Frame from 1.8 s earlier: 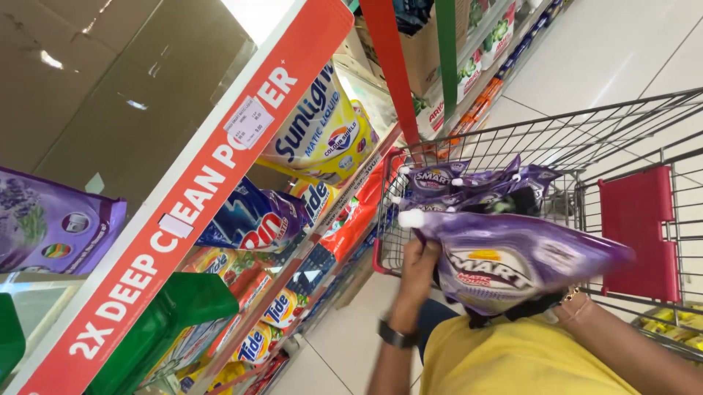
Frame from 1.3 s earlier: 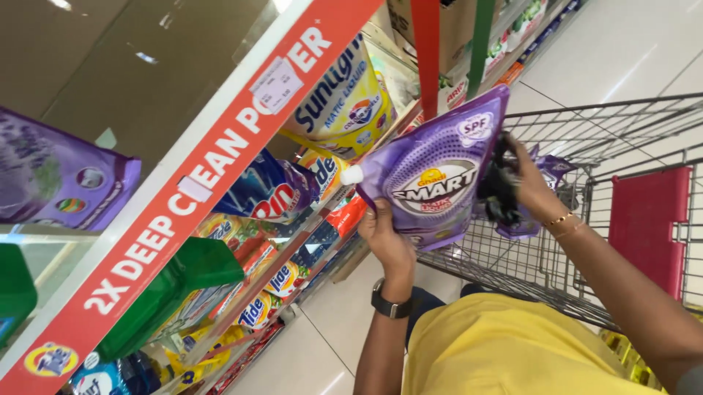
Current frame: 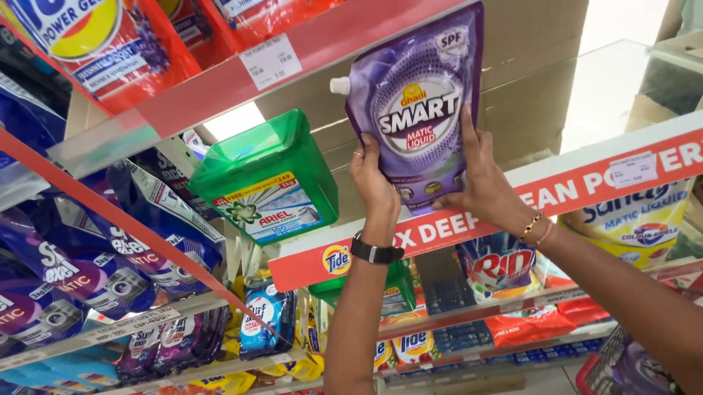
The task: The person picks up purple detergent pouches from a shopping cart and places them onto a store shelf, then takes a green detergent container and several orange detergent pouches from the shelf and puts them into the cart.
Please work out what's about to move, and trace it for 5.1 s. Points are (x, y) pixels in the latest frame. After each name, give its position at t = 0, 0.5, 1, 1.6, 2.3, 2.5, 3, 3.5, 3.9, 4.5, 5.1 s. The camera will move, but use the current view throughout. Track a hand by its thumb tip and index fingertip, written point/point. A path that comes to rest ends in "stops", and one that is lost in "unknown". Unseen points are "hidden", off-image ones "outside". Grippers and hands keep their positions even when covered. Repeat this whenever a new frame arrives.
purple Smart detergent pouch: (417, 115) (415, 120) (366, 196) stops
left hand: (366, 137)/(378, 131) (369, 134)/(380, 127) (417, 170)/(384, 155) outside outside outside outside outside outside outside outside
right hand: (433, 209)/(471, 109) (429, 199)/(456, 100) (482, 194)/(521, 127) outside outside outside outside outside outside unknown

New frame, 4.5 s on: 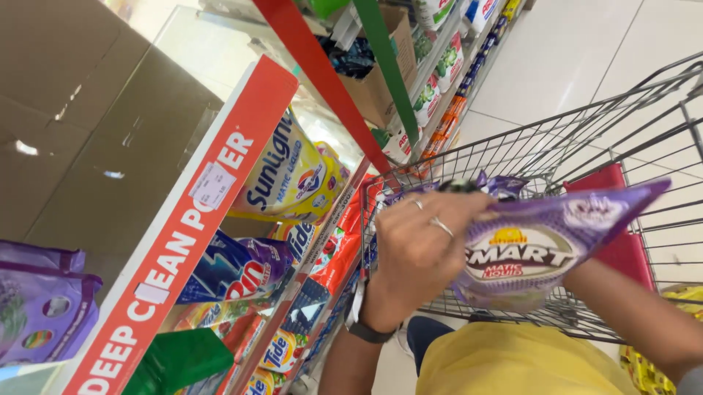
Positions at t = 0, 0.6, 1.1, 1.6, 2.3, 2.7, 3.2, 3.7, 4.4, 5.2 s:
purple Smart detergent pouch: (525, 247) (462, 235) (394, 220) (58, 150) outside outside stops
purple Smart detergent pouch: hidden hidden hidden hidden hidden hidden hidden hidden (422, 244) (399, 237)
black patterned cloth: (461, 189) (495, 294) (403, 234) (403, 234) (403, 234) (403, 234) (403, 234) (426, 236) (490, 241) (462, 258)
left hand: (466, 217)/(487, 201) (411, 232)/(420, 235) (337, 242)/(347, 248) outside outside (68, 193)/outside (398, 247)/(390, 226) (398, 254)/(384, 227) (410, 251)/(411, 248) (362, 265)/(365, 252)
right hand: (581, 97)/(521, 107) (508, 252)/(494, 248) (412, 288)/(418, 210) (146, 214)/(98, 124) (125, 177)/(19, 73) (81, 202)/outside (407, 245)/(405, 231) (444, 245)/(450, 236) (519, 225)/(507, 212) (477, 231)/(473, 219)

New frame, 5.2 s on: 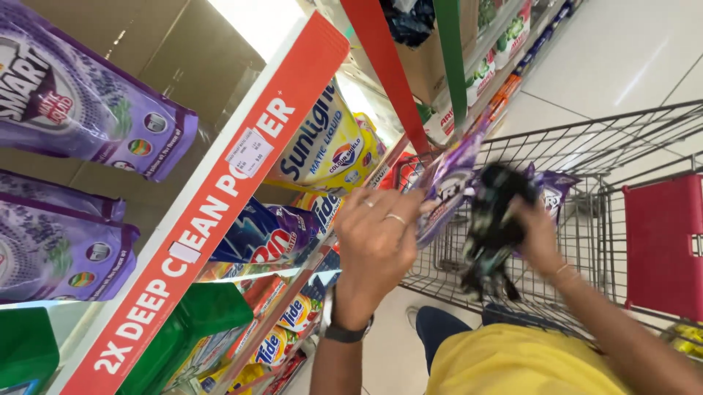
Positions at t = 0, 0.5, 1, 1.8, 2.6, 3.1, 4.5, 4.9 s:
purple Smart detergent pouch: (448, 187) (521, 257) (487, 223) (376, 211) (21, 109) (2, 113) hidden hidden
black patterned cloth: (497, 225) (537, 146) (517, 306) (467, 242) (467, 242) (467, 242) (467, 242) (496, 250)
left hand: (414, 205)/(421, 191) (467, 230)/(482, 217) (432, 223)/(427, 188) (297, 252)/(299, 234) outside/(7, 150) (64, 163)/outside (477, 227)/(464, 202) (477, 208)/(474, 196)
right hand: (516, 201)/(512, 190) (502, 195)/(487, 195) (532, 240)/(517, 238) (378, 265)/(395, 198) (162, 198)/(33, 74) (154, 190)/(20, 65) (486, 249)/(488, 232) (487, 274)/(477, 240)

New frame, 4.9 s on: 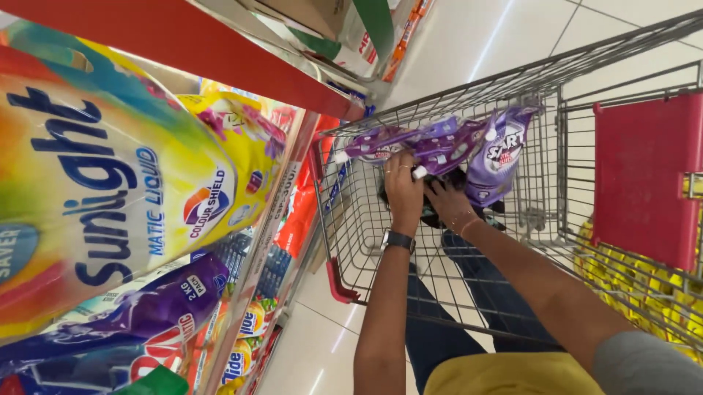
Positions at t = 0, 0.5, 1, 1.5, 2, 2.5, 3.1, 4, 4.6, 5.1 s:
purple Smart detergent pouch: (448, 151) (453, 165) (428, 306) hidden hidden outside hidden hidden hidden hidden
black patterned cloth: (445, 197) (470, 226) (454, 225) outside (479, 271) (507, 223) (422, 212) stops
left hand: (419, 168)/(413, 153) (439, 179)/(437, 170) (388, 361)/(388, 323) outside unknown
right hand: (439, 224)/(423, 188) (475, 245)/(483, 193) (418, 294)/(457, 259) (533, 131)/(510, 129) (517, 146)/(496, 146) (502, 191)/(479, 181) (232, 278)/outside unknown

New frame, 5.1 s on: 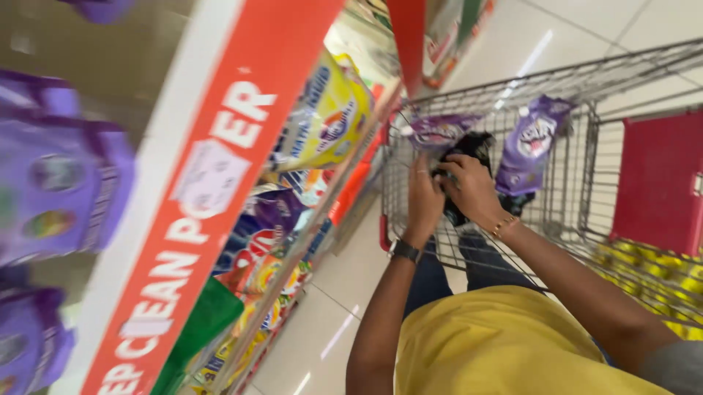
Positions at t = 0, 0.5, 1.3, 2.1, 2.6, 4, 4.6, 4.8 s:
purple Smart detergent pouch: (439, 132) (439, 132) (460, 152) (547, 234) (513, 207) (438, 80) outside outside
black patterned cloth: (470, 170) (466, 178) (530, 163) (570, 26) (482, 267) (508, 275) hidden hidden
left hand: (434, 175)/(422, 154) (429, 140)/(408, 124) (441, 158)/(438, 152) (537, 267)/(523, 241) (484, 236)/(461, 205) (347, 278)/(345, 237) outside outside
right hand: (442, 180)/(441, 166) (450, 192)/(453, 158) (514, 188)/(552, 165) (676, 13)/(632, 10) (498, 182)/(473, 165) (429, 199)/(472, 88) unknown

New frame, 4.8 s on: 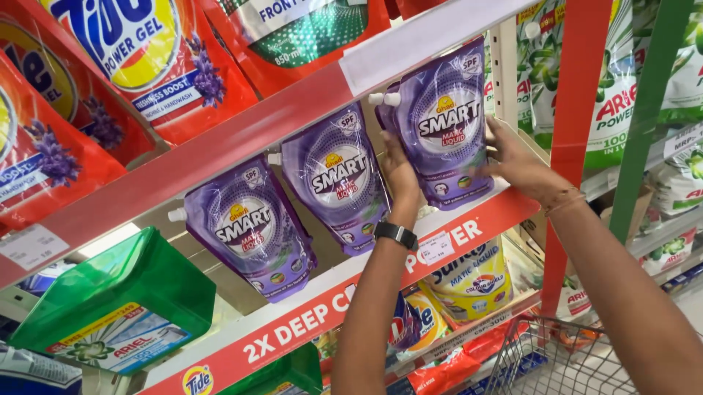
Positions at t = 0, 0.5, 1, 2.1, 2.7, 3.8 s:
purple Smart detergent pouch: (246, 230) (246, 230) (246, 230) (246, 230) (246, 230) (208, 236)
purple Smart detergent pouch: (338, 178) (338, 178) (338, 178) (353, 172) (354, 171) (328, 179)
purple Smart detergent pouch: (387, 115) (397, 112) (407, 109) (415, 136) stops
purple Smart detergent pouch: (446, 126) (452, 126) (468, 120) (473, 123) stops
left hand: (389, 132)/(406, 156) (392, 139)/(406, 139) (410, 131)/(423, 130) (306, 192)/(309, 186) (308, 191)/(326, 188) (199, 263)/(185, 248)
right hand: (469, 176)/(498, 108) (512, 78)/(466, 109) (517, 76)/(490, 95) (393, 149)/(389, 151) (394, 145)/(383, 159) (283, 215)/(289, 190)

